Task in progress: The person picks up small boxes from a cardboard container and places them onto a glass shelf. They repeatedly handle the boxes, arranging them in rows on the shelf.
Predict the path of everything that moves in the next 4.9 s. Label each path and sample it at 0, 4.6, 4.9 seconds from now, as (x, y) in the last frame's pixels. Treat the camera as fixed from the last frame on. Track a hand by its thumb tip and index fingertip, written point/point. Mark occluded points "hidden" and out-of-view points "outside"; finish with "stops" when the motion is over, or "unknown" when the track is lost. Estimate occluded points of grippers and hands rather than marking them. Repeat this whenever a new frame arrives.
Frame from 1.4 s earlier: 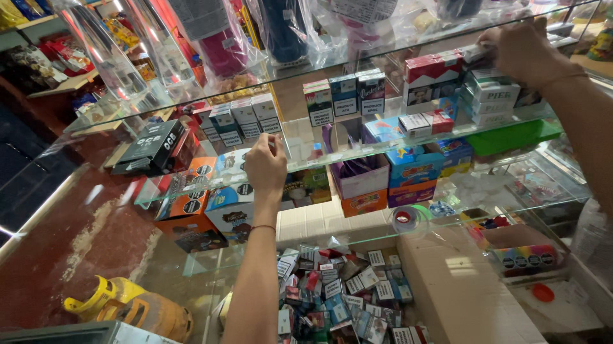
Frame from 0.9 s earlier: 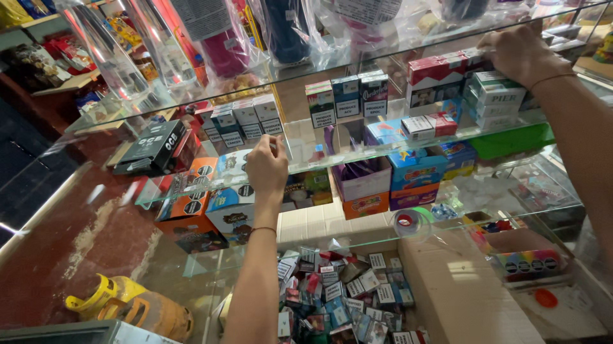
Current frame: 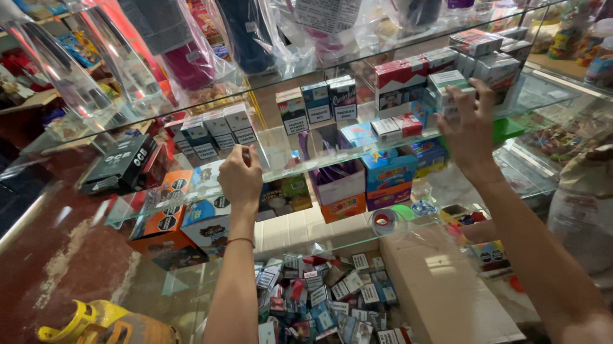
left hand: (252, 146)/(252, 158) (315, 290)/(314, 274) (313, 255)/(308, 241)

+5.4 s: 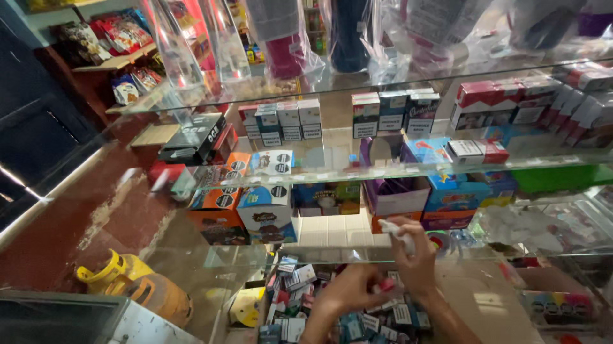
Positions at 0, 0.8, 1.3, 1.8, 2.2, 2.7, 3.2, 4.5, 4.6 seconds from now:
red and white cigarette pack: (385, 285) (375, 232) (369, 238) (361, 225) (365, 238) (378, 224) (381, 241) (231, 110) (232, 110)
small white wiping cloth: (397, 232) (385, 212) (370, 226) (354, 240) (363, 228) (371, 230) (379, 232) hidden hidden
left hand: (393, 291)/(375, 292) (369, 225)/(392, 228) (367, 227)/(389, 227) (354, 220)/(360, 206) (363, 222)/(372, 216) (345, 226)/(381, 213) (363, 237)/(374, 221) (243, 133)/(224, 102) (239, 135)/(225, 104)
right hand: (395, 235)/(400, 233) (375, 247)/(378, 218) (366, 254)/(371, 225) (370, 260)/(357, 242) (373, 255)/(364, 231) (376, 259)/(359, 234) (394, 245)/(387, 226) (384, 255)/(366, 231) (384, 254)/(367, 231)

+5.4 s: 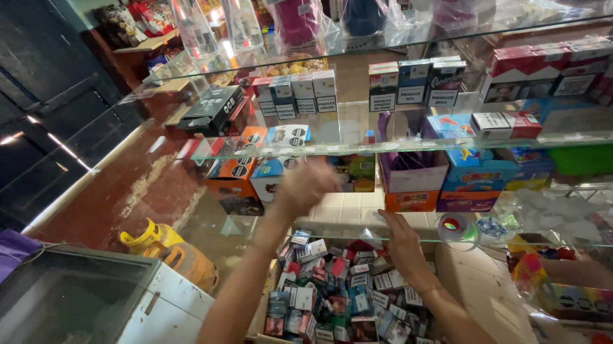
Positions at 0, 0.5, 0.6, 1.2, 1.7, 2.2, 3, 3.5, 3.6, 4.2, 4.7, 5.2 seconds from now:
white cigarette pack: (301, 238) (301, 238) (300, 242) (379, 208) hidden hidden (382, 228) (364, 195) (356, 195) (392, 201) (386, 209) (365, 206)
left hand: (333, 182)/(323, 181) (328, 262)/(320, 247) (331, 262)/(323, 249) (361, 187)/(385, 178) (387, 201)/(406, 197) (384, 201)/(408, 199) (383, 202)/(388, 192) (359, 194)/(370, 197) (350, 193)/(362, 194) (373, 199)/(400, 185) (386, 202)/(403, 187) (352, 193)/(377, 185)
right hand: (395, 233)/(378, 211) (396, 231)/(378, 214) (396, 232)/(379, 214) (417, 227)/(410, 210) (370, 244)/(382, 206) (367, 245)/(382, 205) (386, 227)/(379, 204) (371, 234)/(364, 207) (375, 237)/(362, 211) (373, 229)/(372, 206) (407, 227)/(395, 196) (398, 228)/(394, 211)

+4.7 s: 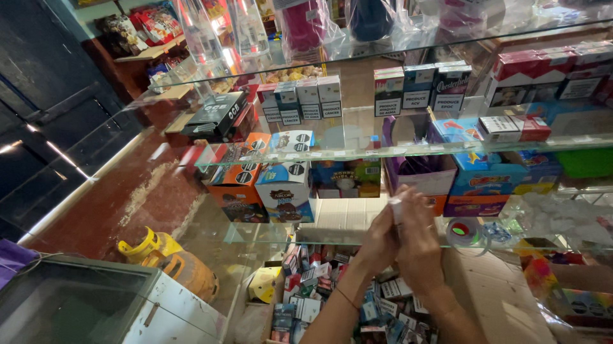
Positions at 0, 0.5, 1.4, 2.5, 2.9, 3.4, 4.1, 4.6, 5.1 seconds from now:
white cigarette pack: (397, 212) (375, 209) (317, 112) (306, 107) stops
red and white cigarette pack: hidden hidden hidden hidden hidden hidden hidden (384, 214) (388, 201)
small white wiping cloth: hidden (390, 215) (392, 217) (391, 220) (392, 221) (394, 220) (396, 219) (405, 218) hidden
left hand: (395, 206)/(411, 190) (359, 197)/(384, 189) (314, 114)/(309, 94) (299, 123)/(302, 120) (309, 124)/(307, 121) (343, 144)/(340, 151) (364, 278)/(379, 267) (385, 202)/(387, 197) (377, 200)/(407, 205)
right hand: (416, 231)/(404, 199) (407, 232)/(403, 215) (402, 227)/(389, 211) (402, 225)/(389, 213) (404, 224)/(389, 213) (405, 223)/(391, 212) (407, 219)/(394, 210) (420, 219)/(406, 208) (390, 228)/(386, 209)

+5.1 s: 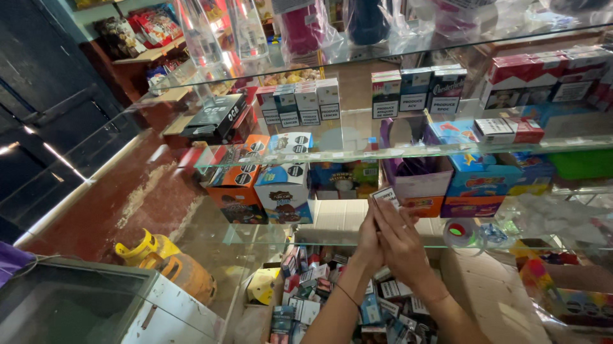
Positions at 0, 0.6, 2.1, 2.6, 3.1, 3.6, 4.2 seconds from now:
red and white cigarette pack: (386, 202) hidden (385, 205) (387, 214) (363, 204) (388, 207) (402, 211)
small white wiping cloth: hidden hidden (376, 218) (384, 211) (370, 226) (400, 216) hidden
left hand: (375, 200)/(404, 205) (396, 204)/(412, 220) (378, 202)/(383, 196) (391, 208)/(389, 199) (358, 199)/(367, 198) (380, 199)/(377, 190) (398, 220)/(377, 209)
right hand: (388, 228)/(384, 209) (387, 236)/(395, 205) (383, 243)/(377, 222) (396, 235)/(389, 214) (383, 248)/(372, 233) (400, 237)/(406, 218) (423, 228)/(419, 206)

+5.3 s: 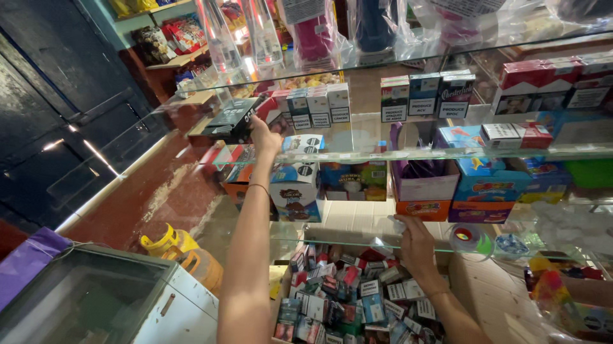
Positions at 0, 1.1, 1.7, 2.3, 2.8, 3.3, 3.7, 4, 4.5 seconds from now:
red and white cigarette pack: (267, 111) (277, 114) stops
blue cigarette pack: hidden hidden hidden (393, 281) (389, 208) (413, 216) (412, 212) (408, 218) (405, 218)
small white wiping cloth: (398, 224) (396, 226) (396, 224) (400, 225) (416, 221) hidden hidden hidden hidden
left hand: (279, 135)/(258, 116) (282, 133)/(267, 115) (374, 252)/(366, 246) (400, 289)/(401, 260) (386, 205)/(377, 200) (370, 203)/(402, 201) (385, 206)/(404, 202) (389, 212)/(403, 198) (399, 215)/(403, 201)
right hand: (409, 230)/(394, 216) (408, 231)/(393, 218) (408, 228)/(395, 216) (412, 229)/(399, 216) (428, 228)/(419, 213) (386, 232)/(388, 212) (373, 243)/(380, 214) (392, 233)/(422, 200) (405, 236)/(416, 214)

